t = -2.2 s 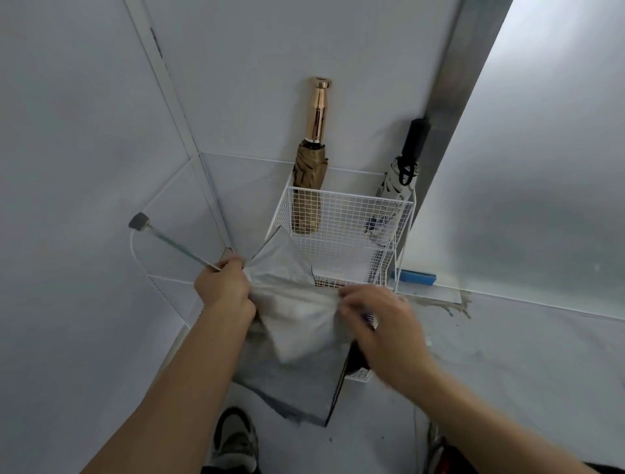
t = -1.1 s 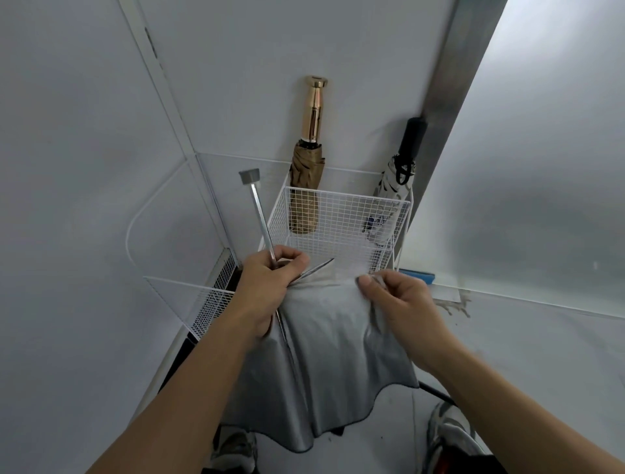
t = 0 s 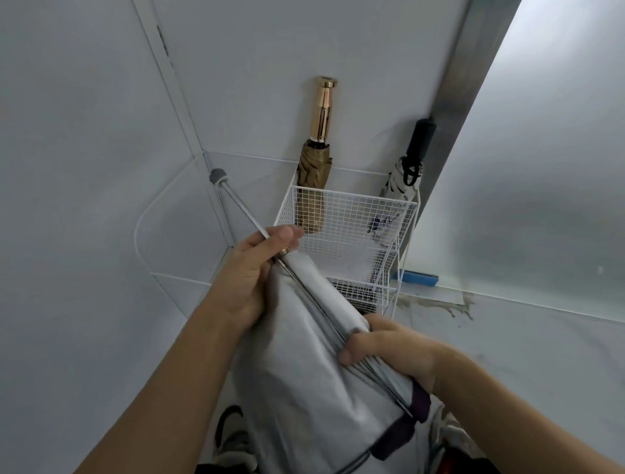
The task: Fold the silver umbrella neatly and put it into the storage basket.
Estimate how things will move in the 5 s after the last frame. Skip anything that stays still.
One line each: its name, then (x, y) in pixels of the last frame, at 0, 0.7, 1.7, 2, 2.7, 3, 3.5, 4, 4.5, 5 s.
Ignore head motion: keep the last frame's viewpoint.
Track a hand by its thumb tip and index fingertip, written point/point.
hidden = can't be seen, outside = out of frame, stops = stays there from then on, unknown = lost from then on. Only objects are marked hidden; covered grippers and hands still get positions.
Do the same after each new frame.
silver folding umbrella: (317, 337) (296, 331) (288, 315) (285, 310) (285, 302) (289, 311) (304, 311) (298, 313) (321, 330) (367, 297)
left hand: (297, 230)/(300, 230) (267, 260)/(264, 259) (247, 251)/(240, 260) (224, 249)/(214, 264) (216, 237)/(213, 248) (231, 233)/(229, 243) (258, 227)/(255, 238) (251, 237)/(251, 245) (321, 241)/(314, 242) (321, 261)/(311, 234)
right hand: (342, 370)/(326, 354) (323, 357)/(314, 314) (320, 345)/(323, 298) (365, 283)/(370, 310) (356, 303)/(366, 326) (361, 304)/(383, 324) (393, 256)/(392, 272) (384, 289)/(380, 294) (337, 318)/(340, 285) (373, 317)/(376, 304)

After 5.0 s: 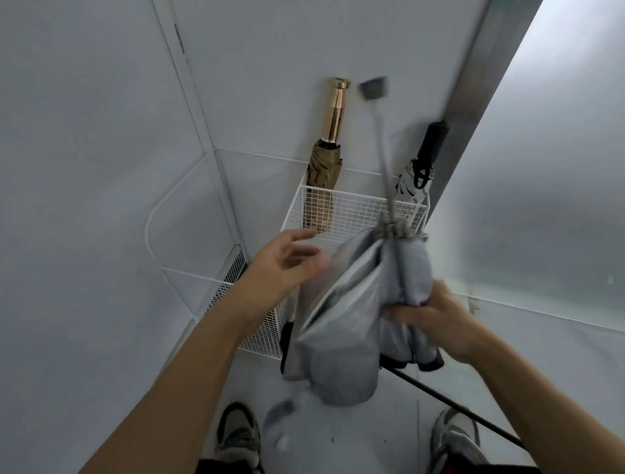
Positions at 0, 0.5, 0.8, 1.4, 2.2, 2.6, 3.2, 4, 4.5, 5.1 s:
silver folding umbrella: (376, 298) (414, 272) (405, 270) (383, 290) (341, 321) (315, 318) (371, 262) (381, 261) (356, 276) (336, 284)
left hand: (334, 260)/(323, 234) (352, 276)/(328, 268) (330, 301)/(335, 299) (258, 237)/(267, 232) (304, 236)/(304, 261) (267, 240)/(269, 259) (327, 276)/(289, 251) (312, 259)/(305, 248) (285, 250)/(272, 249) (333, 282)/(339, 259)
right hand: (382, 319)/(384, 306) (412, 288)/(434, 293) (413, 291)/(431, 293) (398, 318)/(387, 297) (344, 329)/(348, 310) (351, 317)/(351, 306) (389, 300)/(382, 289) (402, 299)/(389, 288) (383, 315)/(372, 299) (344, 345)/(356, 332)

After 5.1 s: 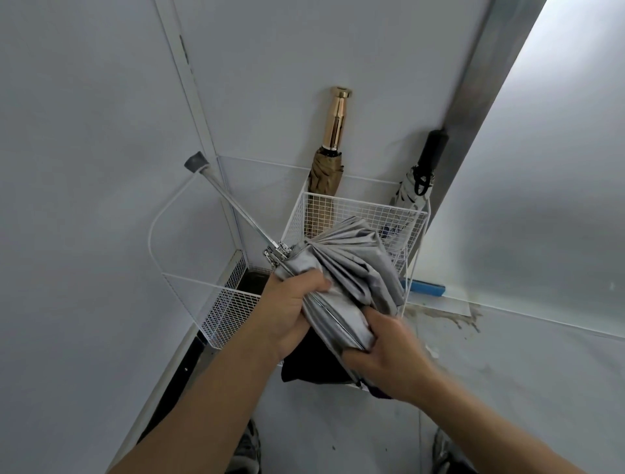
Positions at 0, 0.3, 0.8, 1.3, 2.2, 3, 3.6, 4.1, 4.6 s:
silver folding umbrella: (337, 291) (325, 280) (319, 293) (311, 290) (313, 303) (337, 264) (304, 274) (306, 271) (315, 283)
left hand: (334, 289)/(340, 266) (313, 271)/(315, 251) (309, 267)/(306, 241) (300, 261)/(295, 233) (309, 253)/(297, 254) (336, 259)/(331, 282) (321, 264)/(315, 262) (321, 261)/(318, 259) (326, 259)/(322, 265)
right hand: (345, 352)/(357, 339) (326, 346)/(353, 289) (325, 380)/(343, 368) (324, 369)/(330, 342) (314, 362)/(337, 336) (349, 332)/(361, 322) (330, 346)/(345, 322) (316, 358)/(332, 319) (332, 318)/(321, 330)

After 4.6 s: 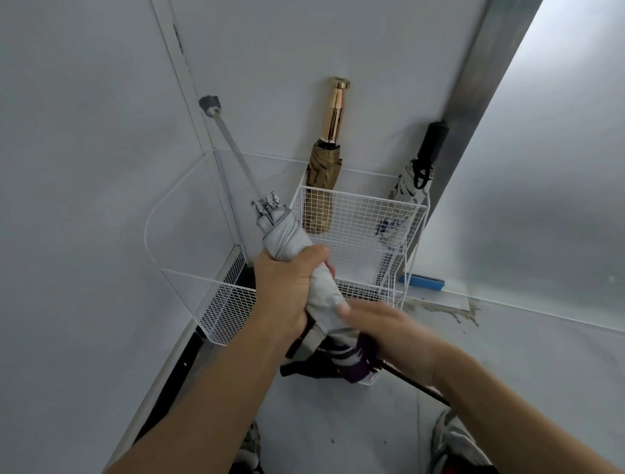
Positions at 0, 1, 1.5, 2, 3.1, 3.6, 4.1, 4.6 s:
silver folding umbrella: (312, 277) (332, 311) (329, 313) (312, 283) (339, 281) (335, 276) (317, 277) (348, 278)
left hand: (324, 253)/(319, 259) (315, 287)/(331, 219) (328, 313)/(335, 294) (308, 304)/(299, 275) (333, 315)/(326, 288) (326, 306)/(322, 277) (305, 304)/(298, 293) (341, 308)/(341, 301)
right hand: (330, 312)/(318, 324) (371, 352)/(380, 329) (376, 331)/(373, 284) (355, 306)/(350, 322) (379, 278)/(372, 292) (375, 274)/(371, 280) (376, 284)/(381, 298) (375, 281)/(379, 292)

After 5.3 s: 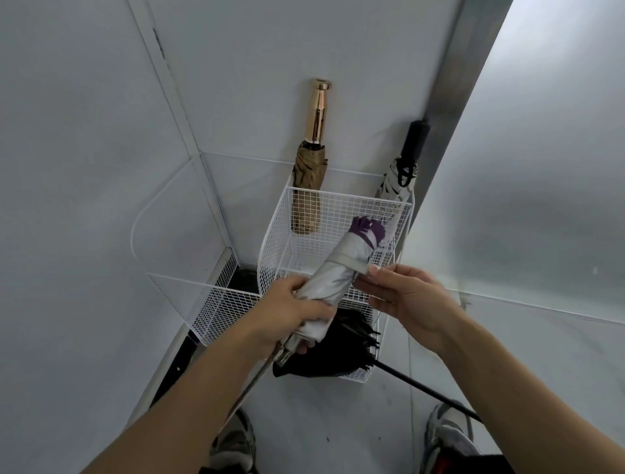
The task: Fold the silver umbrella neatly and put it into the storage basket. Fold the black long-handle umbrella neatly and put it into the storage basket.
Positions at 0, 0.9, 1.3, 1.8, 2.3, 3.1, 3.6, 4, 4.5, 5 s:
silver folding umbrella: (330, 283) (344, 290) (349, 289) (352, 294) (408, 279) (365, 293) (327, 284) (322, 324) (358, 173) (308, 223)
left hand: (335, 311)/(326, 295) (346, 297)/(351, 320) (350, 328)/(342, 319) (339, 336)/(340, 316) (263, 246)/(293, 264) (301, 253)/(315, 269) (306, 290)/(296, 281) (313, 319)/(309, 303) (267, 265)/(263, 261) (261, 263)/(263, 259)
right hand: (367, 269)/(371, 274) (369, 268)/(361, 273) (368, 266)/(365, 263) (363, 268)/(357, 271) (427, 253)/(427, 260) (383, 265)/(379, 272) (358, 294)/(368, 307) (338, 355)/(345, 331) (336, 189)/(349, 191) (291, 240)/(307, 234)

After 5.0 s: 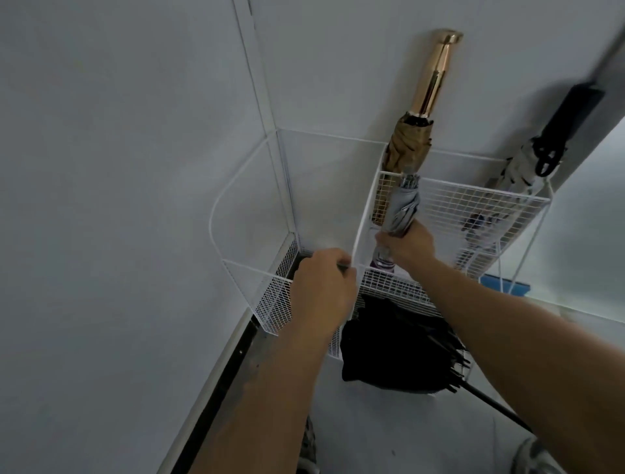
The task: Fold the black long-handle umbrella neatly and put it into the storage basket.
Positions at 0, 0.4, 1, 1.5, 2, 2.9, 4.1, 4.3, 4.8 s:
silver folding umbrella: (398, 215) (383, 217) (396, 220) (396, 220) (396, 220) (396, 220) (396, 220) (396, 220) hidden
black long-handle umbrella: (398, 349) (398, 349) (398, 349) (410, 349) (485, 393) (556, 412) (451, 370) (507, 412) (566, 424)
left hand: (353, 263)/(353, 257) (350, 262)/(351, 263) (366, 271)/(351, 267) (366, 282)/(353, 263) (416, 411)/(395, 300) (460, 443)/(459, 376) (410, 223)/(413, 243) (459, 254)/(458, 264) (499, 229)/(518, 250)
right hand: (374, 233)/(391, 228) (361, 241)/(379, 238) (459, 326)/(479, 346) (496, 376)/(516, 388) outside (571, 349)/(604, 388) (508, 358)/(480, 349) (576, 320)/(528, 314) outside/(608, 300)

